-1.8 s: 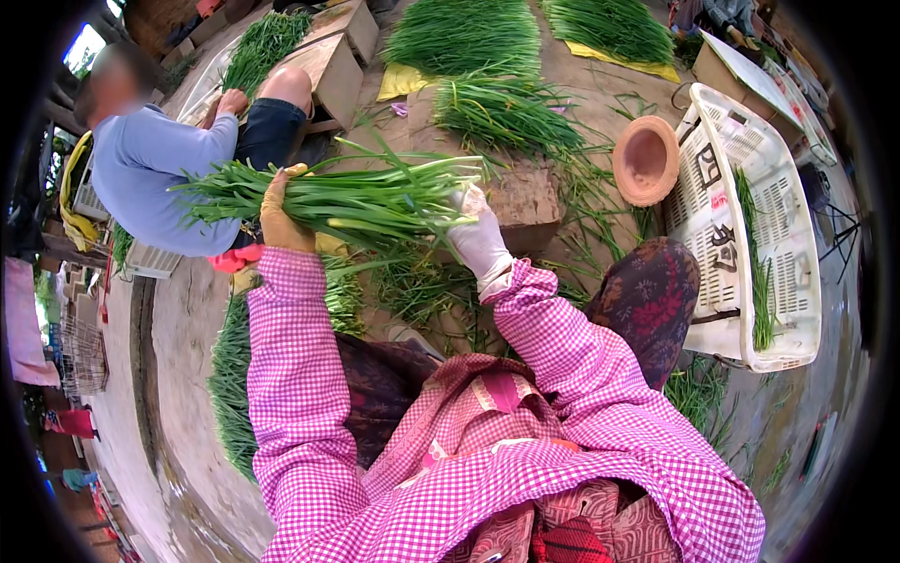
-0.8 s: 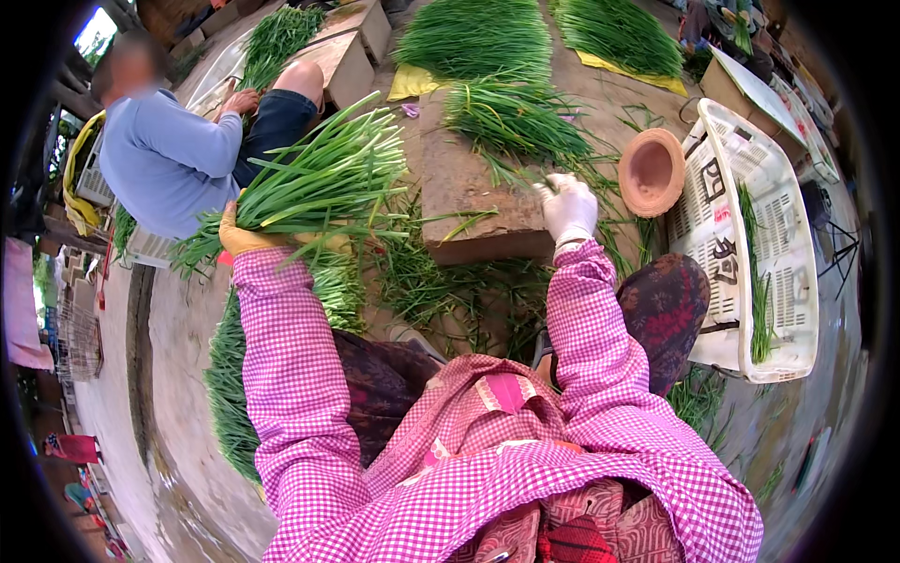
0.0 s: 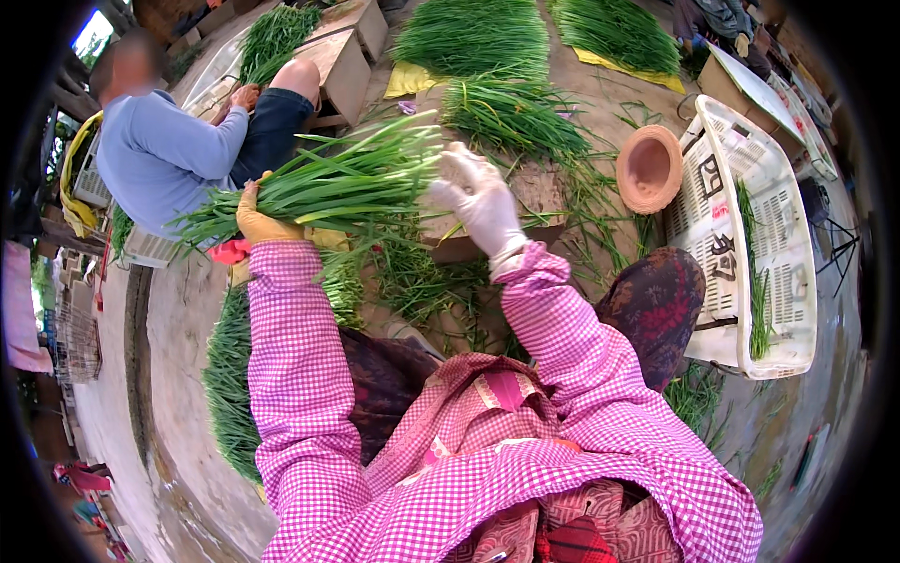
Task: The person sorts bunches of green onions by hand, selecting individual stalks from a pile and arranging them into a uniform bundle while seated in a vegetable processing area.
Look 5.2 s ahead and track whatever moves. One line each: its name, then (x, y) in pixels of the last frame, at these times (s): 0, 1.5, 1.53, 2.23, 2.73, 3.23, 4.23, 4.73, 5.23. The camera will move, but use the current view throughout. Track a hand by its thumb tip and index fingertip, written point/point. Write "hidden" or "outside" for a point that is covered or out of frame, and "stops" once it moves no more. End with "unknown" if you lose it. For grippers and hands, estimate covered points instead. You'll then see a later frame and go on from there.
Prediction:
bunch of green onions: (321, 189) (313, 169) (314, 168) (320, 174) (329, 172) (320, 173) (324, 167) stops
left hand: (249, 184)/(263, 174) (240, 189)/(259, 167) (238, 191)/(256, 169) (244, 182)/(255, 165) (253, 176)/(264, 159) (244, 179)/(255, 165) (248, 179)/(262, 161) (265, 168)/(276, 157) (261, 168)/(263, 154)
right hand: (443, 178)/(455, 158) (499, 173)/(485, 183) (502, 174)/(490, 183) (504, 173)/(488, 171) (423, 201)/(420, 193) (444, 195)/(442, 175) (512, 179)/(505, 183) (413, 200)/(412, 186) (430, 183)/(437, 176)

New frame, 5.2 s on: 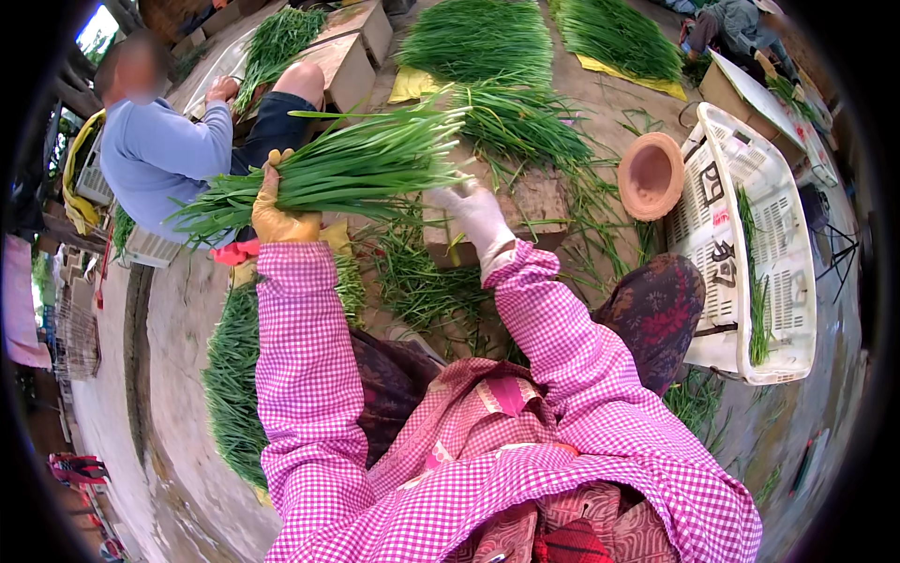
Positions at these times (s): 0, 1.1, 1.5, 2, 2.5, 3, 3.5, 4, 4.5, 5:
bunch of green onions: (335, 172) (322, 189) (339, 200) (316, 196) (330, 197) (317, 206) (320, 203) (315, 207) (322, 212) (311, 217)
left hand: (267, 171)/(268, 157) (250, 189)/(254, 174) (273, 182)/(280, 168) (243, 198)/(248, 184) (263, 187)/(268, 171) (240, 200)/(244, 184) (242, 201)/(248, 186) (238, 203)/(243, 185) (246, 193)/(255, 184) (239, 198)/(250, 191)
right hand: (434, 189)/(441, 182) (515, 175)/(518, 166) (429, 189)/(424, 176) (487, 190)/(479, 186) (416, 211)/(410, 212) (461, 261)/(456, 270) (434, 219)/(430, 201) (487, 184)/(470, 183) (447, 241)/(433, 230) (440, 212)/(437, 204)

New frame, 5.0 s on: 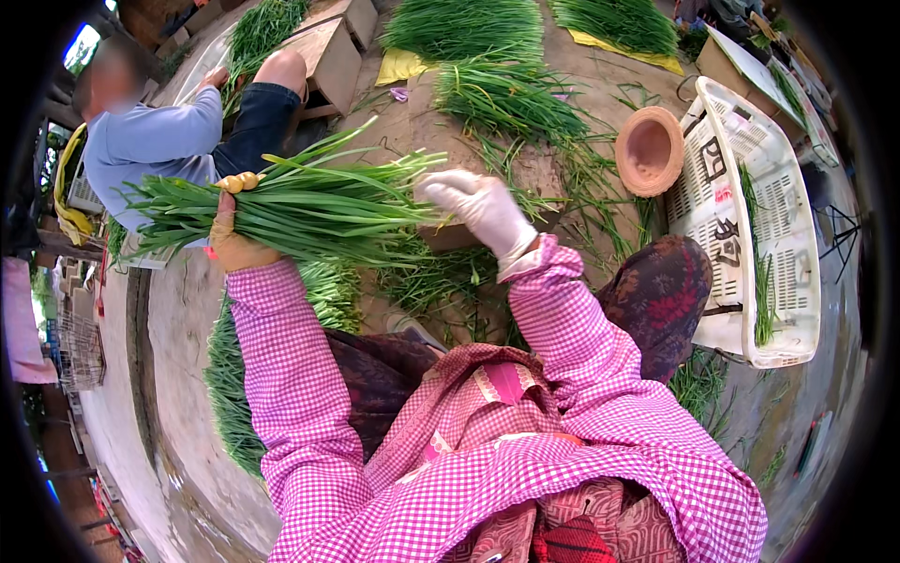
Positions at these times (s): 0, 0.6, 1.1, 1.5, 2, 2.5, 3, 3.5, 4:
bunch of green onions: (295, 208) (295, 199) (299, 204) (309, 205) (301, 219) (321, 219) (441, 216) (486, 211) (411, 182)
left hand: (220, 196)/(231, 187) (217, 194)/(228, 183) (218, 194)/(228, 187) (231, 183)/(245, 185) (225, 198)/(238, 210) (251, 192)/(259, 200) (363, 137)/(368, 155) (378, 124)/(394, 131) (332, 131)/(334, 148)
right hand: (429, 195)/(426, 186) (438, 186)/(432, 198) (482, 181)/(479, 180) (439, 179)/(435, 169) (464, 172)/(459, 165) (446, 191)/(443, 176) (516, 206)/(525, 207) (630, 175)/(618, 179) (600, 205)/(601, 198)

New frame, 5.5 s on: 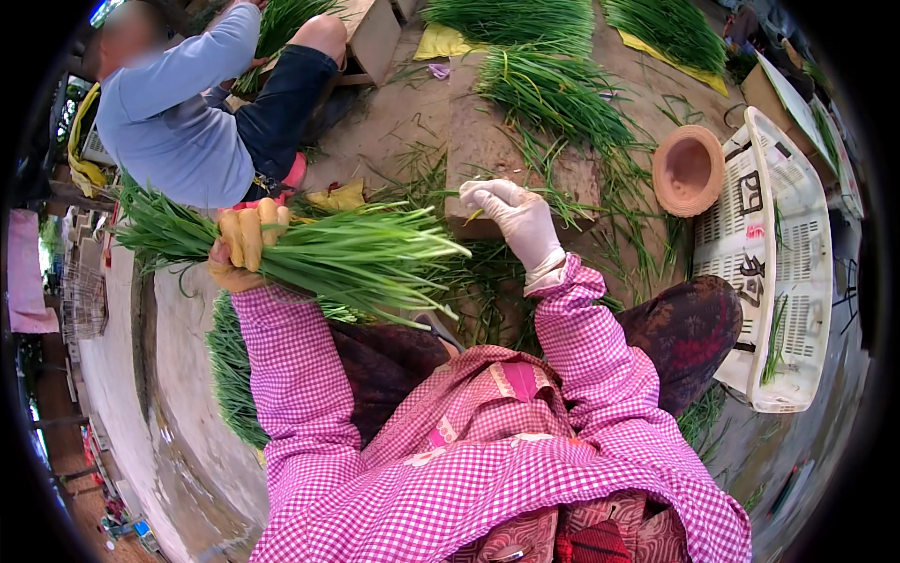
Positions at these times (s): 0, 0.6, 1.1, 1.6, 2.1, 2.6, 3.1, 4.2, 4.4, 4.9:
bunch of green onions: (298, 251) (320, 264) (311, 272) (311, 269) (306, 282) (310, 277) (314, 223) (600, 199) (618, 196) (599, 198)
left hand: (219, 246)/(236, 262) (307, 277)/(313, 288) (256, 284)/(271, 290) (250, 286)/(264, 291) (256, 311)/(270, 311) (254, 310)/(270, 313) (308, 199)/(309, 208) (488, 236)/(494, 246) (443, 207)/(457, 221) (521, 257)/(513, 230)
right hand: (476, 197)/(470, 193) (390, 252)/(389, 241) (570, 161)/(561, 158) (428, 262)/(428, 245) (401, 290)/(405, 252) (395, 267)/(390, 268) (467, 227)/(470, 164) (633, 172)/(607, 144) (657, 176)/(628, 138) (632, 175)/(599, 141)

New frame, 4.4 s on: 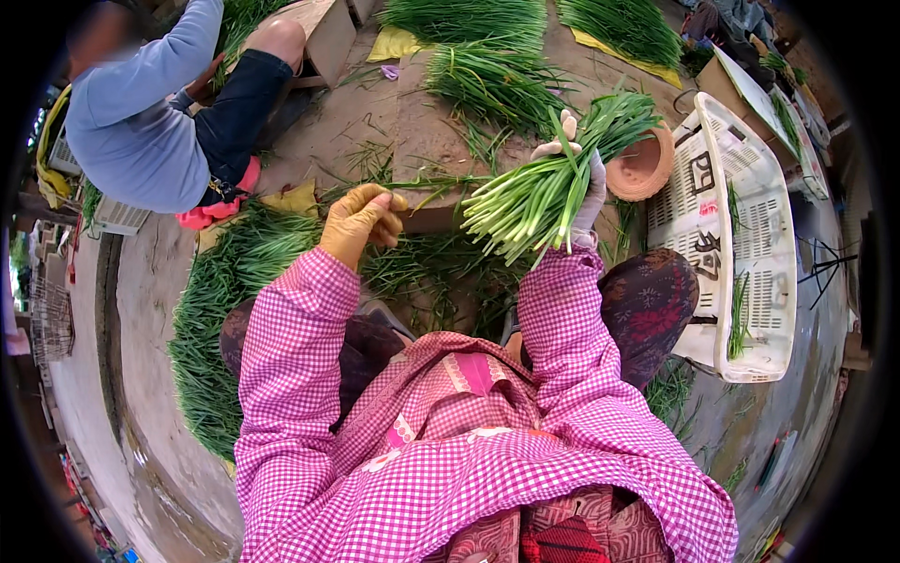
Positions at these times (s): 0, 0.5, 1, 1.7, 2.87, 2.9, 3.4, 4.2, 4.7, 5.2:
bunch of green onions: (560, 175) (539, 176) (526, 181) (549, 182) (444, 130) (456, 138) (457, 149) (359, 160) (364, 160) (434, 167)
left hand: (387, 194)/(401, 207) (462, 234)/(452, 206) (456, 229)/(452, 212) (420, 232)/(419, 185) (406, 236)/(384, 192) (405, 238)/(383, 187) (429, 242)/(431, 227) (397, 219)/(404, 218) (407, 227)/(405, 225) (444, 261)/(435, 254)
right hand: (598, 152)/(567, 120) (571, 151)/(537, 123) (552, 154)/(518, 127) (587, 151)/(554, 122) (407, 207)/(398, 187) (411, 204)/(401, 186) (443, 178)/(421, 166) (409, 210)/(423, 213) (443, 175)/(440, 195) (455, 172)/(457, 150)

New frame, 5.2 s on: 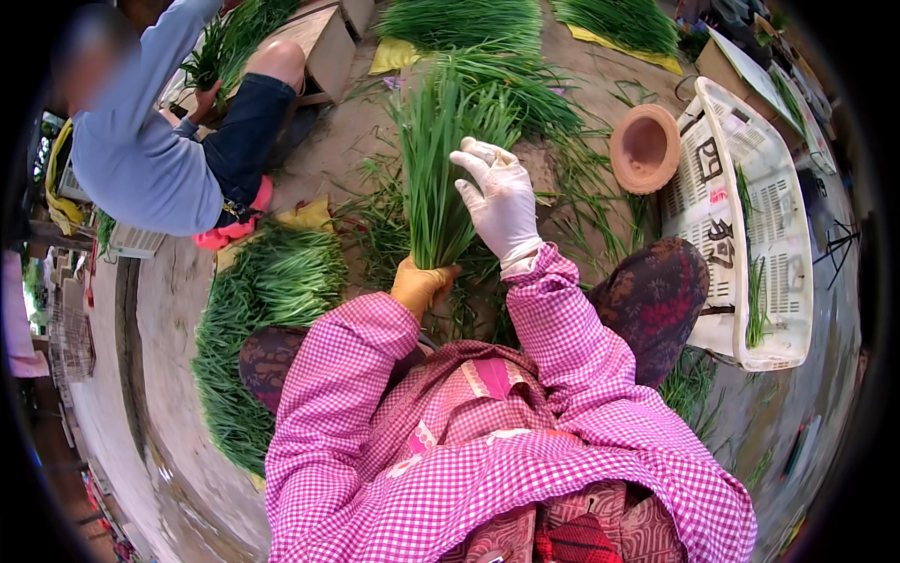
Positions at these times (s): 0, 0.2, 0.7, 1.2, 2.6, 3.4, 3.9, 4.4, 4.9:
bunch of green onions: (440, 176) (445, 172) (428, 178) (431, 173) (453, 199) (447, 201) (449, 196) (450, 196) (428, 195)
left hand: (457, 269)/(449, 262) (462, 274)/(452, 264) (450, 260)/(442, 250) (455, 248)/(447, 246) (455, 247)/(468, 250) (463, 254)/(467, 254) (469, 257)/(470, 254) (470, 247)/(463, 248) (435, 231)/(446, 233)
right hand: (460, 180)/(461, 159) (456, 192)/(458, 170) (513, 152)/(501, 159) (442, 202)/(454, 198) (474, 225)/(476, 224) (479, 206)/(481, 223) (489, 189)/(483, 195) (472, 205)/(470, 214) (455, 227)/(454, 233)

